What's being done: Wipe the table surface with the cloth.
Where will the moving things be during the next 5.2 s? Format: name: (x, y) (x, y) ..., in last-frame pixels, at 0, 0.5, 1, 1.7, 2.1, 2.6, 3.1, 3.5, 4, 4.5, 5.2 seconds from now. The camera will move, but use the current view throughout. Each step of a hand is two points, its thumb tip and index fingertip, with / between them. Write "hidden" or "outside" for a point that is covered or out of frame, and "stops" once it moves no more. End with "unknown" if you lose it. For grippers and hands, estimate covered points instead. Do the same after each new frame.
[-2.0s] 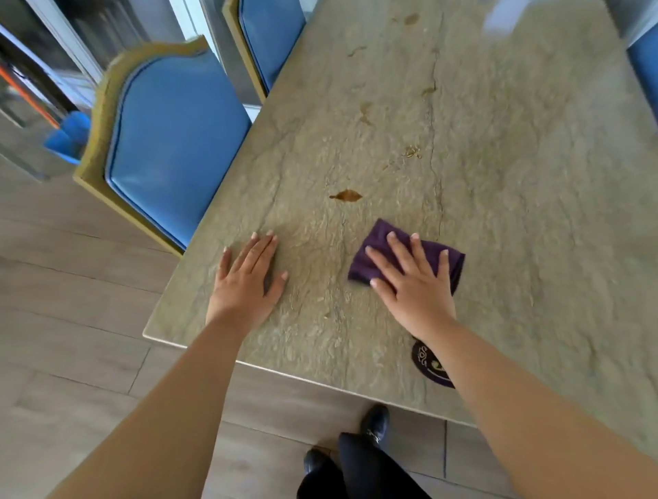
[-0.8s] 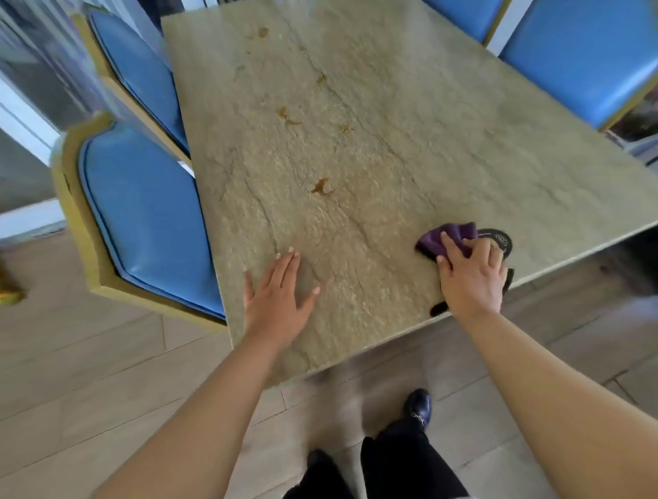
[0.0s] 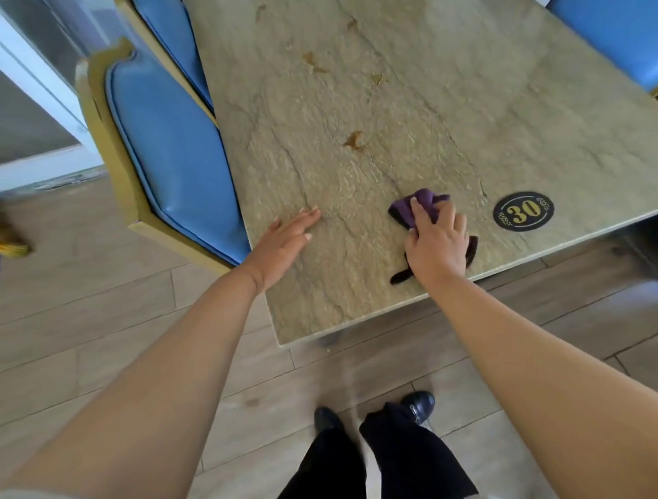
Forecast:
purple cloth with black trim: (428, 221) (332, 305) (296, 318) (323, 253) (386, 132) (379, 114) (361, 184) (280, 235) (282, 271) (284, 183) (283, 112)
left hand: (306, 230)/(321, 213) (291, 216)/(315, 210) (287, 216)/(314, 206) (301, 178)/(302, 170) (295, 146)/(291, 120) (290, 141)/(289, 122) (299, 150)/(290, 125) (306, 153)/(291, 127) (310, 161)/(292, 125) (288, 113)/(288, 110) (307, 89)/(327, 70)
right hand: (415, 226)/(422, 198) (333, 293)/(313, 292) (304, 327)/(272, 328) (325, 269)/(304, 246) (362, 131)/(378, 109) (363, 117)/(364, 95) (346, 189)/(350, 166) (263, 248)/(266, 221) (264, 283)/(271, 253) (260, 178)/(281, 156) (262, 115)/(276, 96)

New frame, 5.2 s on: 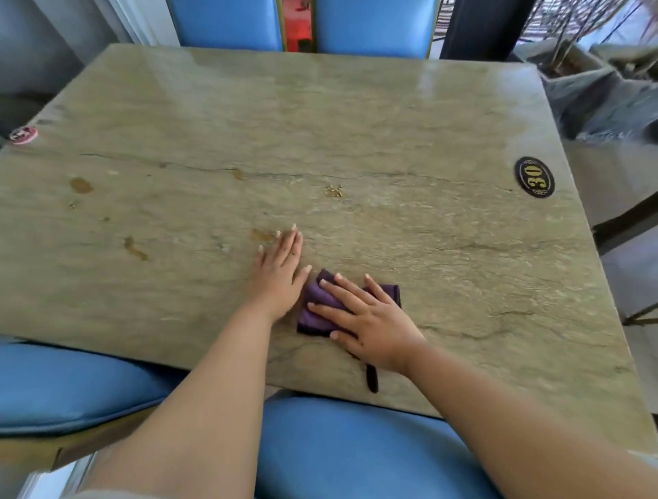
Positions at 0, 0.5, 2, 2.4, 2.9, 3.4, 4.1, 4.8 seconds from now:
purple cloth with black trim: (344, 307) (369, 219) (357, 180) (294, 180) (283, 257) (289, 233) (301, 226) (246, 234)
left hand: (306, 265)/(298, 232) (305, 264)/(298, 234) (364, 189)/(368, 170) (315, 192)/(304, 172) (288, 243)/(293, 220) (226, 228)/(220, 207) (216, 224)/(220, 204) (213, 223)/(222, 205)
right hand: (331, 332)/(312, 303) (344, 222)/(350, 197) (410, 233)/(431, 221) (365, 223)/(381, 202) (343, 235)/(347, 213) (278, 238)/(289, 210) (302, 231)/(300, 204) (241, 248)/(235, 217)

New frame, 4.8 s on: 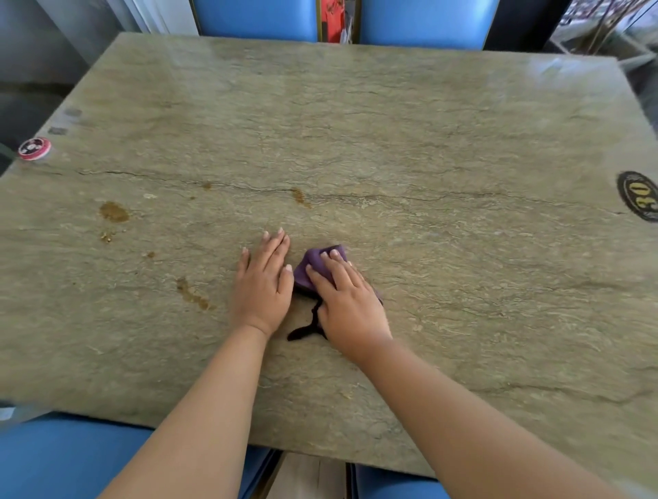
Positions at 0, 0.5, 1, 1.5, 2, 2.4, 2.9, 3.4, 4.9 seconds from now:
purple cloth with black trim: (327, 278) (335, 238) (327, 300) (300, 457) (398, 357) (294, 482) (323, 370) (354, 331) (291, 265)
left hand: (285, 264)/(286, 237) (287, 267)/(287, 238) (295, 269)/(293, 239) (300, 328)/(289, 267) (305, 331)/(291, 269) (301, 335)/(290, 271) (299, 304)/(295, 267) (295, 297)/(294, 264) (253, 221)/(257, 191)
right hand: (323, 295)/(312, 257) (341, 247)/(319, 218) (348, 305)/(312, 289) (336, 445)/(283, 419) (395, 373)/(390, 328) (304, 477)/(283, 465) (303, 373)/(311, 328) (327, 321)/(352, 291) (336, 257)/(343, 222)

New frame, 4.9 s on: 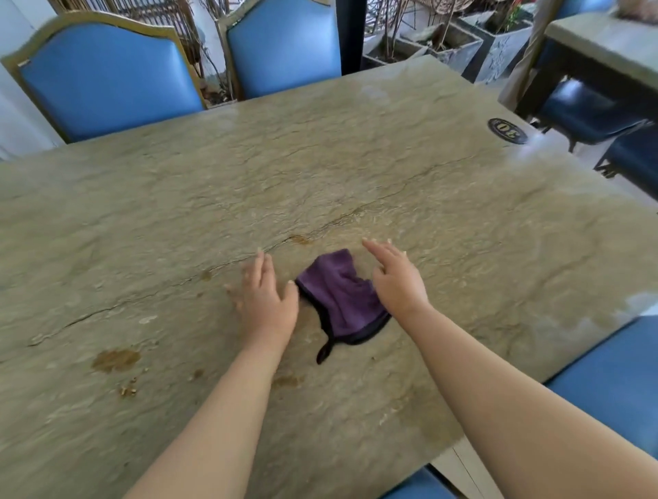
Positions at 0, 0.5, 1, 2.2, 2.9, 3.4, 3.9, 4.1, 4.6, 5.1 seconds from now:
purple cloth with black trim: (343, 296) (355, 219) (320, 247) (245, 354) (273, 306) (178, 307) (131, 329) (150, 302) (71, 350) (22, 330)
left hand: (285, 279)/(268, 253) (378, 221)/(382, 195) (343, 256)/(339, 234) (252, 360)/(256, 324) (166, 293)/(152, 268) (145, 277)/(147, 262) (26, 365)/(29, 340) (32, 376)/(23, 345) (16, 377)/outside outside
right hand: (381, 266)/(366, 237) (405, 242)/(404, 220) (393, 239)/(401, 220) (301, 312)/(297, 285) (238, 308)/(270, 275) (178, 318)/(150, 304) (128, 334)/(95, 315) (153, 307)/(129, 285) (68, 342)/(28, 353) (21, 346)/outside

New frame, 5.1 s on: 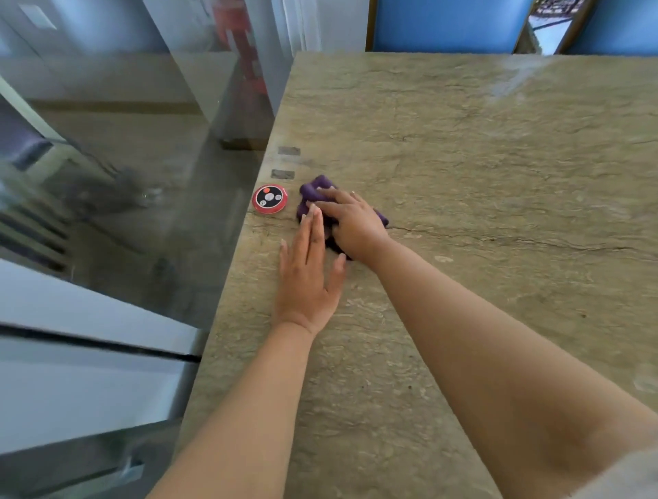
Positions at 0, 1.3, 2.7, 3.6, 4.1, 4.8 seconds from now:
purple cloth with black trim: (331, 210) (288, 362) (262, 424) (388, 413) (423, 326) (461, 295)
left hand: (340, 249)/(315, 211) (244, 419)/(250, 375) (295, 421)/(274, 378) (409, 437)/(415, 387) (435, 343)/(434, 288) (466, 314)/(482, 285)
right hand: (334, 224)/(310, 205) (298, 376)/(259, 357) (423, 405)/(409, 366) (522, 352)/(533, 317) (519, 353)/(530, 320) (570, 366)/(558, 329)

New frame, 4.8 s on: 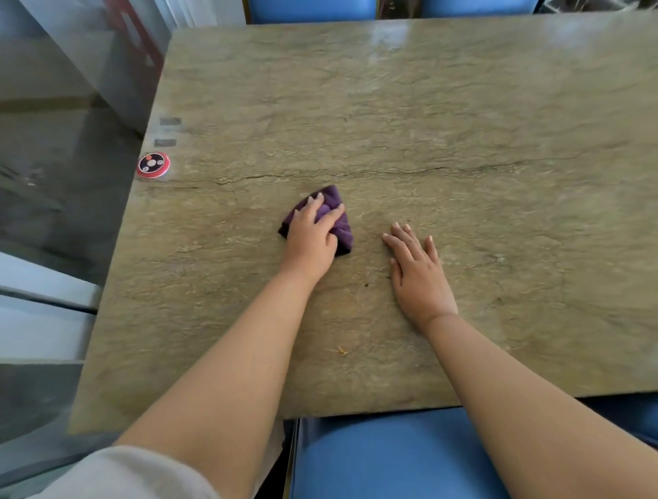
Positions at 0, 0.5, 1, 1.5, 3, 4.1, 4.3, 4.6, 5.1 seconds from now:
purple cloth with black trim: (320, 221) (343, 287) (325, 253) (284, 246) (407, 363) (449, 347) (374, 320) (422, 350) (448, 218)
left hand: (324, 235)/(336, 211) (320, 290)/(346, 252) (223, 295)/(213, 273) (224, 304)/(208, 266) (291, 291)/(285, 268) (304, 297)/(304, 272) (317, 273)/(318, 251) (363, 267)/(365, 247) (373, 272)/(355, 238)
right hand: (396, 257)/(388, 232) (397, 260)/(379, 237) (346, 251)/(325, 231) (287, 265)/(266, 239) (416, 341)/(394, 369) (466, 324)/(436, 345) (406, 311)/(367, 319) (441, 335)/(412, 354) (480, 232)/(447, 201)

